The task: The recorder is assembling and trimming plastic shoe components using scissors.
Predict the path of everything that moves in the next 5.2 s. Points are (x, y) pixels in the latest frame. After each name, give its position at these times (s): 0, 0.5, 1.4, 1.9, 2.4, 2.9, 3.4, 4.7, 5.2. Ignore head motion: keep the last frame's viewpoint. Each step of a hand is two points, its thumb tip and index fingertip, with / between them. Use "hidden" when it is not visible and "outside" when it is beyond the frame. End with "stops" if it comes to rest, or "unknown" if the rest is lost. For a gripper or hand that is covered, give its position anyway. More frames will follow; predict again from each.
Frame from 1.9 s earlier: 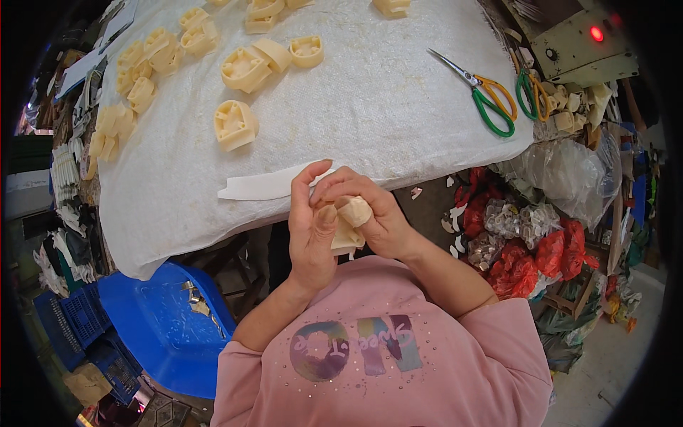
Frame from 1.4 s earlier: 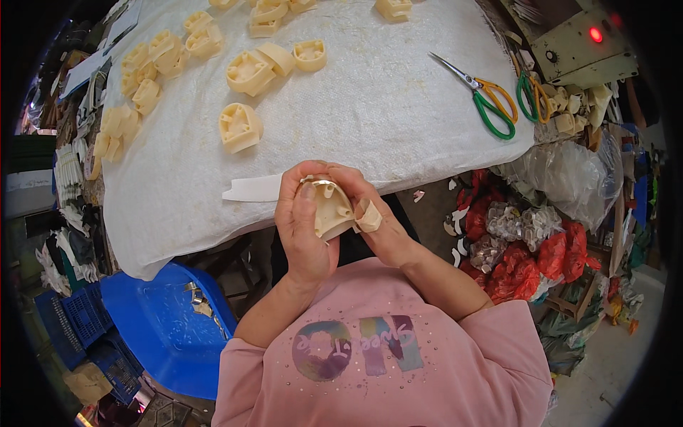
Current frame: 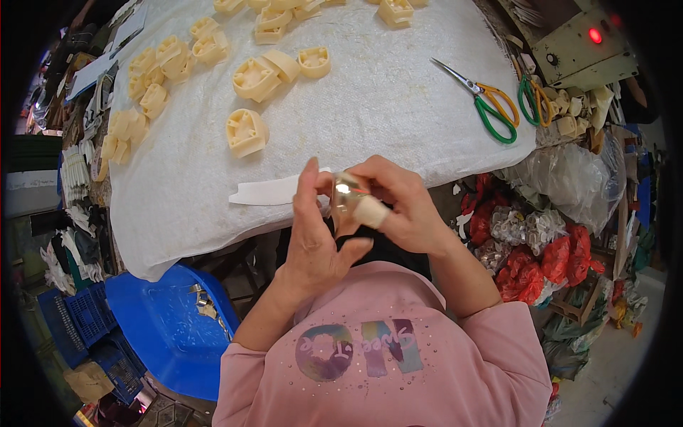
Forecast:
cream plastic heel with gold wrap: (346, 201) (358, 218) (358, 204) (350, 201) (359, 200) (368, 219) (368, 229) (359, 224) (369, 208)
left hand: (370, 244)/(314, 164) (353, 227)/(352, 185) (359, 212)/(348, 176) (357, 211)/(349, 186) (355, 219)/(352, 189) (350, 230)/(339, 213) (354, 229)/(348, 229) (337, 232)/(347, 231) (357, 228)/(360, 222)
right hand: (342, 219)/(341, 184) (366, 184)/(362, 192) (380, 178)/(353, 169) (360, 203)/(346, 166) (378, 193)/(359, 168) (368, 182)/(352, 196) (357, 199)/(339, 202) (377, 237)/(367, 221) (390, 193)/(366, 187)

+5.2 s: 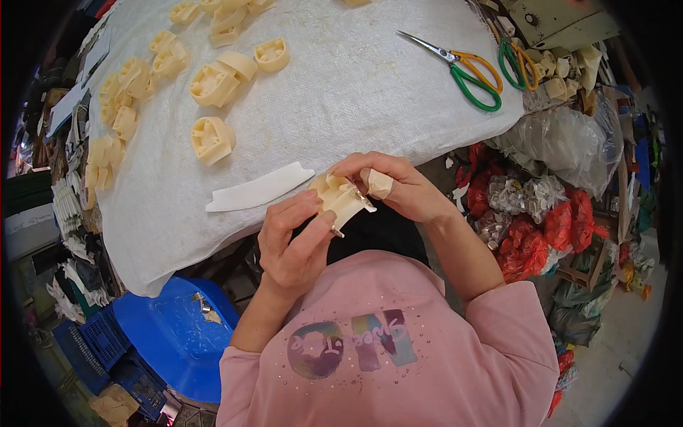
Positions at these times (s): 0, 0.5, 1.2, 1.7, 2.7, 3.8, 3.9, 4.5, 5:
cream plastic heel with gold wrap: (340, 200) (347, 203) (344, 173) (332, 172) (328, 183) (341, 164) (342, 164) (340, 165) (336, 170)
green and orange handled scissors: (460, 65) (460, 65) (457, 63) (469, 127) (406, 226) (437, 136) (474, 144) (464, 144) (413, 116)
left hand: (333, 222)/(330, 217) (365, 243)/(344, 203) (355, 198)/(349, 177) (344, 201)/(325, 168) (332, 201)/(323, 164) (336, 188)/(335, 140) (333, 187)/(335, 137) stops
right hand: (361, 181)/(335, 178) (361, 178)/(336, 163) (463, 92)/(471, 63) (477, 154)/(480, 113) (404, 247)/(393, 213) (469, 168)/(441, 115) (488, 162)/(448, 104) (443, 157)/(435, 108) (389, 131)/(381, 88)

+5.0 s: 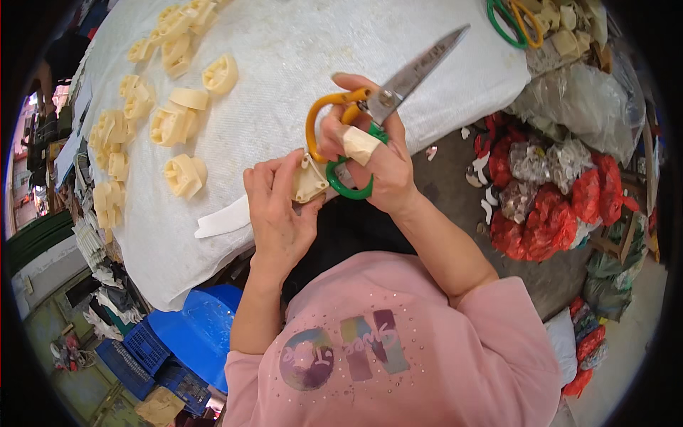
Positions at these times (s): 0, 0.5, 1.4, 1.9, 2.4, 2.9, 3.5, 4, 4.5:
cream plastic heel with gold wrap: (309, 179) (317, 169) (221, 317) hidden hidden hidden hidden hidden hidden
green and orange handled scissors: (371, 111) (378, 87) (417, 45) stops
white-backed gold wrapping strip: (225, 220) (225, 220) (225, 220) (220, 223) (215, 223) (223, 242) (221, 242) (218, 243) (228, 227)
left hand: (310, 197)/(302, 152) (312, 193)/(304, 145) (225, 310)/(212, 314) (207, 286)/(194, 282) (235, 249)/(225, 241) (233, 231)/(211, 218) (223, 226)/(213, 215) (225, 232)/(211, 223) (264, 226)/(258, 225)
right hand: (343, 138)/(332, 84) (350, 102)/(337, 53) (315, 132)/(290, 110) (267, 210)/(258, 208) (258, 219)/(256, 213) (264, 218)/(255, 214) (265, 214)/(255, 212) (264, 216)/(256, 216) (263, 200)/(249, 198)

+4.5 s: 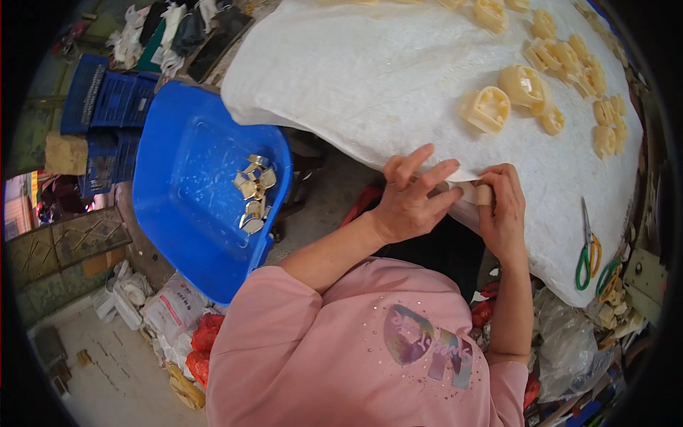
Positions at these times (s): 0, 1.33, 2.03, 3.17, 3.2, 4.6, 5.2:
white-backed gold wrapping strip: (461, 177) (481, 162) (488, 182) (496, 209) (494, 209) (492, 224) (496, 230)
cream plastic heel block: (552, 120) (543, 114) (574, 189) (512, 241) (511, 241) (489, 230) (483, 246)
left hand: (446, 198)/(455, 196) (450, 133)/(487, 150) (470, 166)/(489, 167) (492, 210)/(510, 200) (490, 212)/(508, 202) (478, 228)/(477, 206) (489, 248)/(490, 239)
right hand: (481, 193)/(482, 182) (539, 136)/(547, 99) (562, 198)/(585, 186) (512, 241)/(538, 240) (511, 242)/(536, 240) (485, 253)/(491, 234) (482, 261)/(492, 247)

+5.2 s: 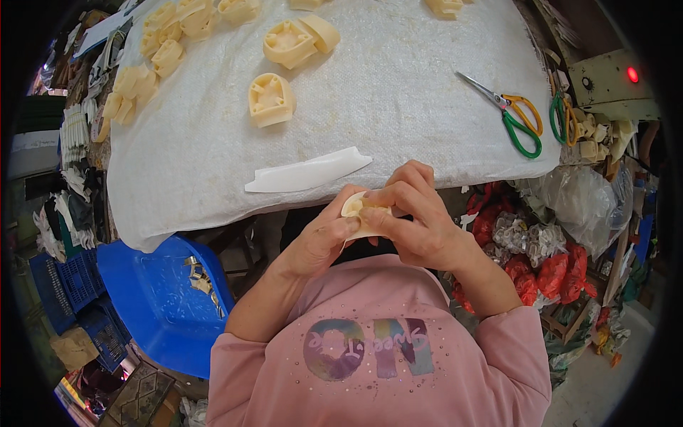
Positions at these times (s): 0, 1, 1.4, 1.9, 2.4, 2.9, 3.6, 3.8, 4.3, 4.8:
white-backed gold wrapping strip: (350, 201) (339, 201) (354, 200) (355, 204) (358, 217) (356, 214) (333, 178) (372, 158) (391, 196) (391, 195)
cream plastic heel block: (364, 217) (359, 206) (365, 205) (372, 219) (375, 230) (376, 220) (349, 192) (346, 191) (376, 214) (379, 209)
left hand: (361, 219)/(379, 198) (336, 206)/(337, 207) (345, 210)/(345, 206) (357, 223)/(353, 203) (367, 217)/(358, 218) (370, 225)/(355, 216) (338, 211)/(341, 214) (337, 207)/(338, 211) (366, 237)/(373, 235) (374, 228)/(374, 235)
right hand: (377, 229)/(364, 216) (387, 218)/(369, 199) (387, 217)/(372, 199) (386, 227)/(370, 206) (401, 233)/(377, 218) (399, 223)/(376, 207) (374, 265)/(362, 212) (409, 228)/(423, 181) (428, 205)/(406, 190) (410, 220)/(391, 200)

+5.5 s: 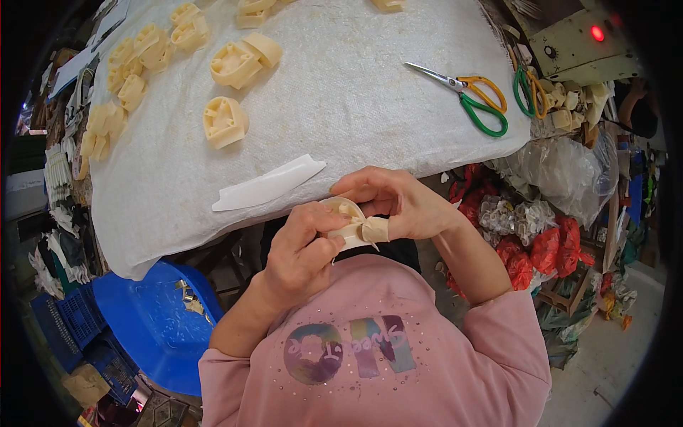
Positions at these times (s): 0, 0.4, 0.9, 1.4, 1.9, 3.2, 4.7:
white-backed gold wrapping strip: (352, 206) (339, 192) (335, 184) (331, 198) (338, 238) (321, 196) (325, 212)
cream plastic heel block: (346, 222) (333, 206) (327, 202) (323, 195) (333, 221) (343, 204) (320, 229)
left hand: (335, 238)/(332, 247) (332, 218)/(321, 218) (335, 224)/(332, 222) (315, 211)/(308, 208) (332, 218)/(318, 208) (342, 234)/(342, 229) (307, 208)/(318, 176)
right hand: (359, 234)/(332, 184) (350, 189)/(336, 141) (351, 220)/(345, 184) (353, 212)/(349, 181) (346, 205)/(342, 192) (359, 234)/(340, 150) (326, 248)/(315, 162)

